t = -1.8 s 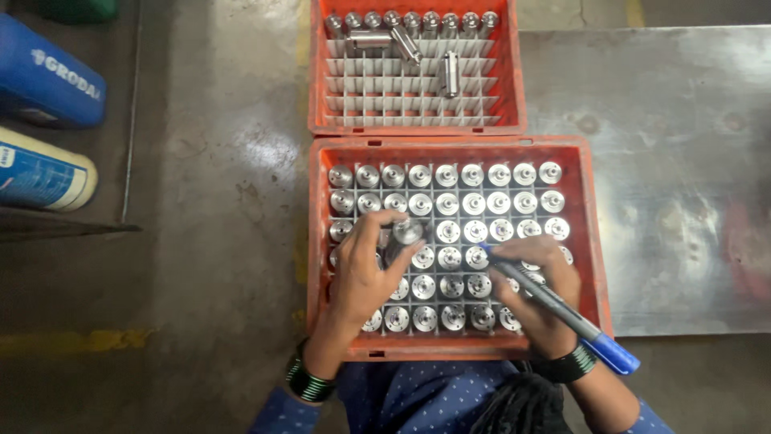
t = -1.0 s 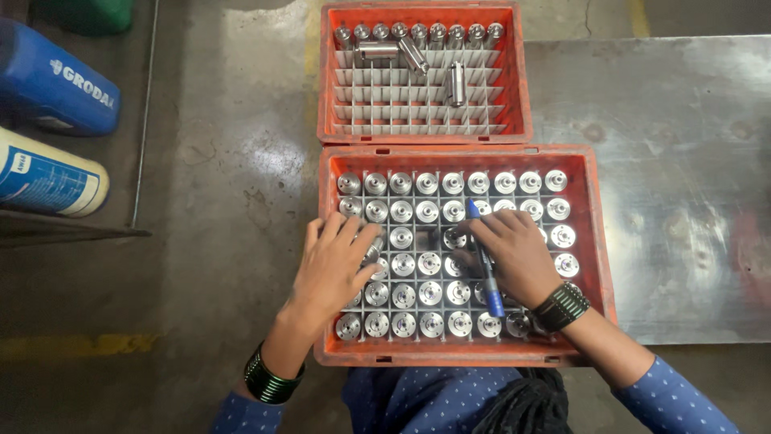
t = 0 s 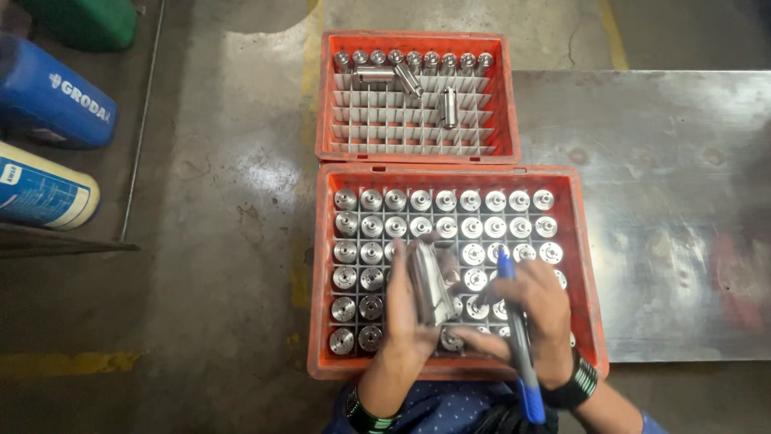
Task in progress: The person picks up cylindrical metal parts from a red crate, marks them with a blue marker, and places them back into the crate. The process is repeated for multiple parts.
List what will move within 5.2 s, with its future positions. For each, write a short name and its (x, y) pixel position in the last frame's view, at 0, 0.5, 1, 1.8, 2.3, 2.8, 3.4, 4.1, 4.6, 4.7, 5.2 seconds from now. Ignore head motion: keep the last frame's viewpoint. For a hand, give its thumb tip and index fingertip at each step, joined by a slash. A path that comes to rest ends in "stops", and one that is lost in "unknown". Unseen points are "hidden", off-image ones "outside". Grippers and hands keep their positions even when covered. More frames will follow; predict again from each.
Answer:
blue permanent marker: (518, 335) (566, 368) (552, 358) (533, 373) (557, 355) (496, 270) (514, 280) (544, 354) (537, 348) (522, 361) (523, 371)
cylindrical metal part: (428, 283) (432, 304) (432, 304) (433, 297) (423, 278) (432, 260) (422, 250) stops
cylindrical metal part: (473, 254) (473, 254) (473, 254) (473, 254) (473, 254) (470, 253) (467, 244) (429, 299) stops
left hand: (397, 244)/(430, 242) (421, 269)/(435, 262) (420, 272)/(436, 266) (408, 259)/(436, 263) (426, 258)/(422, 247) (441, 274)/(443, 252) (408, 244)/(424, 236) (412, 265)/(438, 265) (412, 251)/(440, 256) stops
right hand: (460, 329)/(495, 294) (485, 334)/(496, 316) (475, 327)/(487, 310) (463, 332)/(477, 321) (485, 317)/(498, 299) (474, 257)/(482, 236) (474, 282)/(486, 242) (475, 323)/(488, 307) (474, 317)/(483, 299) (462, 326)/(473, 308) (462, 333)/(471, 319)

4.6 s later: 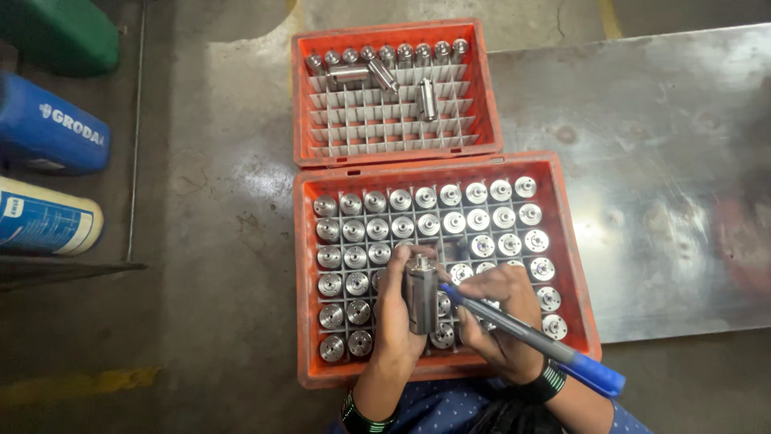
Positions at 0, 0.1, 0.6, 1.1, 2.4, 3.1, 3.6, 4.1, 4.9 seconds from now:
blue permanent marker: (530, 338) (517, 352) (518, 362) (537, 269) (580, 361) (557, 369) (569, 320) (510, 260) (569, 346)
cylindrical metal part: (420, 294) (418, 294) (425, 293) (427, 250) stops
cylindrical metal part: (483, 246) (483, 246) (483, 246) (483, 246) (461, 296) (457, 291) (459, 248) (449, 250) hidden
cylindrical metal part: (510, 244) (510, 244) (510, 244) (510, 244) (510, 244) (510, 244) (510, 244) (496, 245) (459, 283)
left hand: (398, 251)/(429, 252) (396, 252)/(425, 255) (401, 249)/(428, 252) (430, 268)/(430, 245) (445, 265)/(458, 260) (431, 257)/(455, 257) (463, 253)/(442, 232) (460, 266)/(452, 236) (430, 239)/(460, 252)
right hand: (466, 311)/(472, 293) (455, 321)/(463, 303) (456, 328)/(462, 313) (500, 244)/(503, 231) (500, 321)/(514, 305) (489, 330)/(499, 313) (518, 289)/(540, 263) (488, 257)/(498, 223) (508, 301)/(534, 270)

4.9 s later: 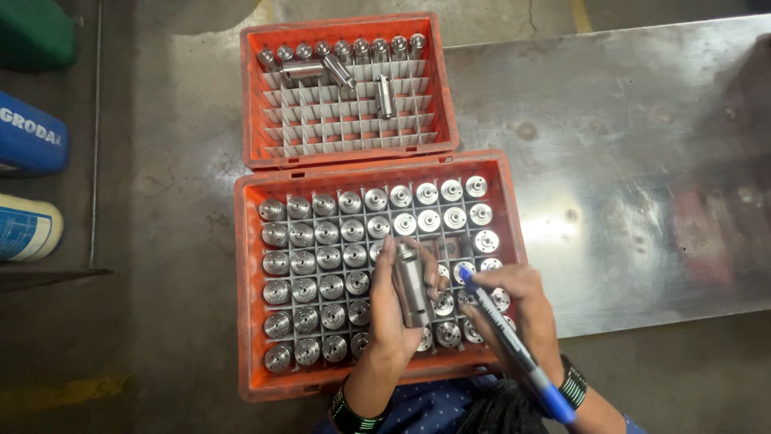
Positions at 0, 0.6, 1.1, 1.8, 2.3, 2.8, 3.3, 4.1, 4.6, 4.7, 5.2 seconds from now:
blue permanent marker: (516, 346) (517, 365) (528, 346) (500, 270) (519, 255) (528, 331) (545, 348) (540, 347) (527, 358) (540, 344) (579, 325)
cylindrical metal part: (412, 285) (415, 288) (424, 287) (430, 252) (431, 245) stops
cylindrical metal part: (487, 241) (487, 241) (487, 241) (480, 242) (484, 229) (436, 280) (442, 281) (421, 284) (425, 285) (426, 287) (433, 277)
left hand: (383, 241)/(415, 253) (392, 251)/(417, 252) (391, 246)/(421, 249) (432, 265)/(438, 245) (404, 242)/(418, 233) (411, 240)/(435, 246) (439, 250)/(434, 243) (387, 240)/(423, 244) (396, 243)/(422, 245) (395, 242)/(425, 248) (411, 231)/(428, 238)
right hand: (459, 302)/(483, 271) (453, 324)/(457, 309) (463, 310)/(474, 296) (475, 258)/(484, 233) (479, 249)/(503, 212) (484, 292)/(506, 260) (470, 300)/(487, 292) (464, 311)/(478, 297) (457, 317)/(467, 304) (468, 304)/(482, 293) (493, 282)/(509, 268)

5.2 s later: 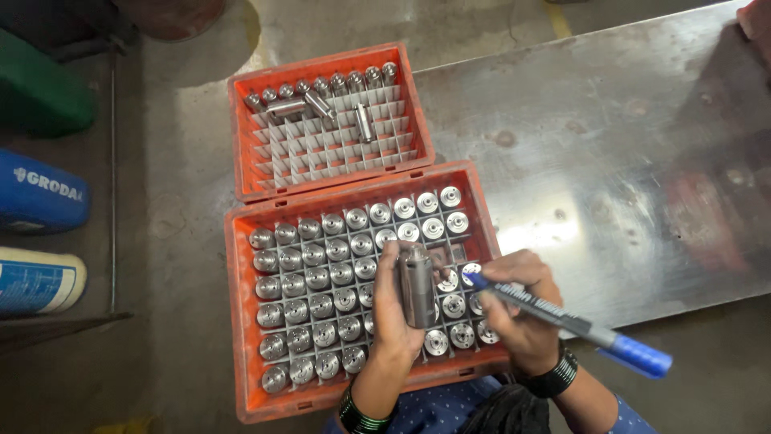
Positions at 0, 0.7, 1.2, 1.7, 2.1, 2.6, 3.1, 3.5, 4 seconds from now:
blue permanent marker: (566, 322) (495, 296) (487, 291) (493, 282) (506, 334) (558, 337) (571, 314) (545, 332) (512, 364)
cylindrical metal part: (417, 287) (442, 251) (448, 252) (440, 251) stops
cylindrical metal part: (471, 274) (471, 276) (471, 275) (470, 270) (422, 288) (415, 297) (408, 277) (412, 288) (414, 291)
left hand: (393, 246)/(413, 251) (444, 273)/(444, 246) (439, 272)/(447, 241) (421, 256)/(411, 241) (392, 248)/(428, 252) (388, 253)/(417, 259) (381, 253)/(404, 252) (387, 256)/(406, 256) (400, 264)/(413, 253)
right hand: (479, 287)/(493, 271) (485, 283)/(472, 261) (481, 272)/(460, 247) (469, 295)/(462, 255) (449, 344)/(484, 299) (485, 311)/(490, 287) (501, 295)/(507, 276) (472, 319)/(482, 301) (447, 328)/(454, 312)

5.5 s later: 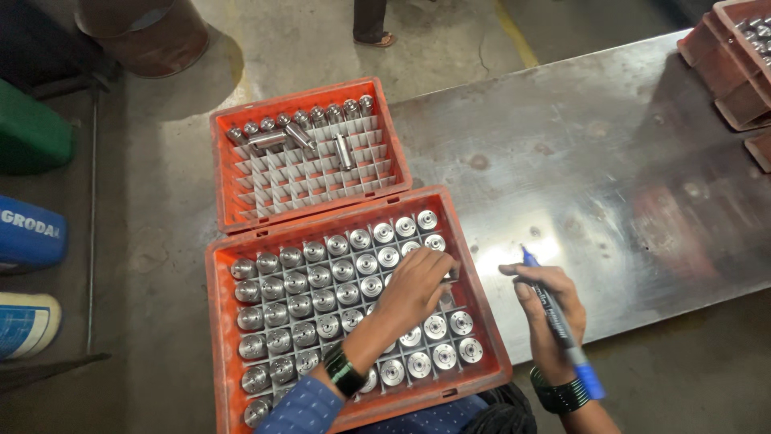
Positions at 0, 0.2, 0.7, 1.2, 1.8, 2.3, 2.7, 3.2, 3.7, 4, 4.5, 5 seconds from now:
blue permanent marker: (561, 325) (537, 333) (495, 360) (498, 360) (500, 362) (510, 353) stops
cylindrical metal part: (429, 299) (429, 299) (430, 298) (431, 293) (391, 329) (397, 341) (397, 344) stops
left hand: (446, 289)/(452, 271) (424, 307)/(443, 286) (421, 304)/(442, 287) (427, 315)/(430, 291) (368, 308)/(401, 308) (375, 312)/(407, 304) (378, 311)/(404, 310) (382, 310)/(407, 308) stops
right hand: (518, 287)/(523, 273) (503, 300)/(499, 290) (459, 339)/(460, 321) (463, 338)/(463, 321) (465, 339)/(470, 309) (467, 331)/(467, 305) stops

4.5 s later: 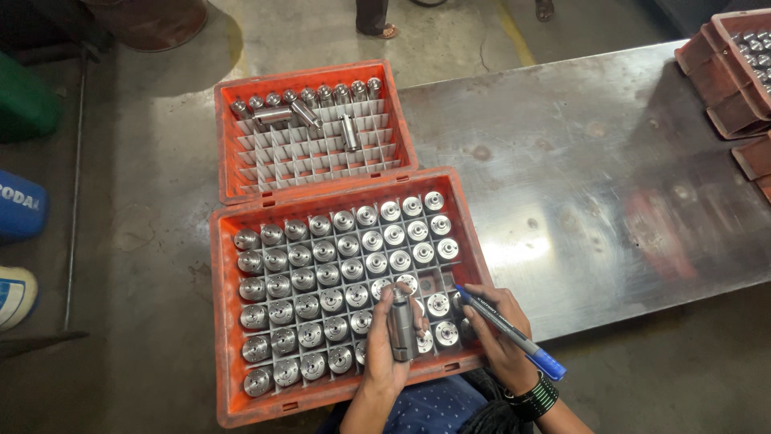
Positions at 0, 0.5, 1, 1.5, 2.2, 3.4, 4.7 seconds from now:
blue permanent marker: (510, 332) (509, 335) (514, 336) (511, 354) (482, 379) (539, 325) (509, 357)
cylindrical metal part: (402, 324) (402, 325) (402, 327) (402, 320) (405, 315) (455, 276) (455, 276)
cylindrical metal part: (407, 283) (407, 283) (407, 283) (407, 283) hidden hidden (398, 298)
left hand: (385, 292)/(409, 291) (386, 292)/(409, 293) (385, 293)/(409, 294) (373, 285)/(403, 287) (384, 286)/(404, 282) (448, 290)/(441, 255) (388, 277)/(389, 267)
right hand: (468, 309)/(471, 287) (466, 312)/(469, 291) (466, 324)/(470, 316) (447, 340)/(453, 321) (426, 343)/(433, 329) (486, 306)/(494, 294) (443, 334)/(455, 320)

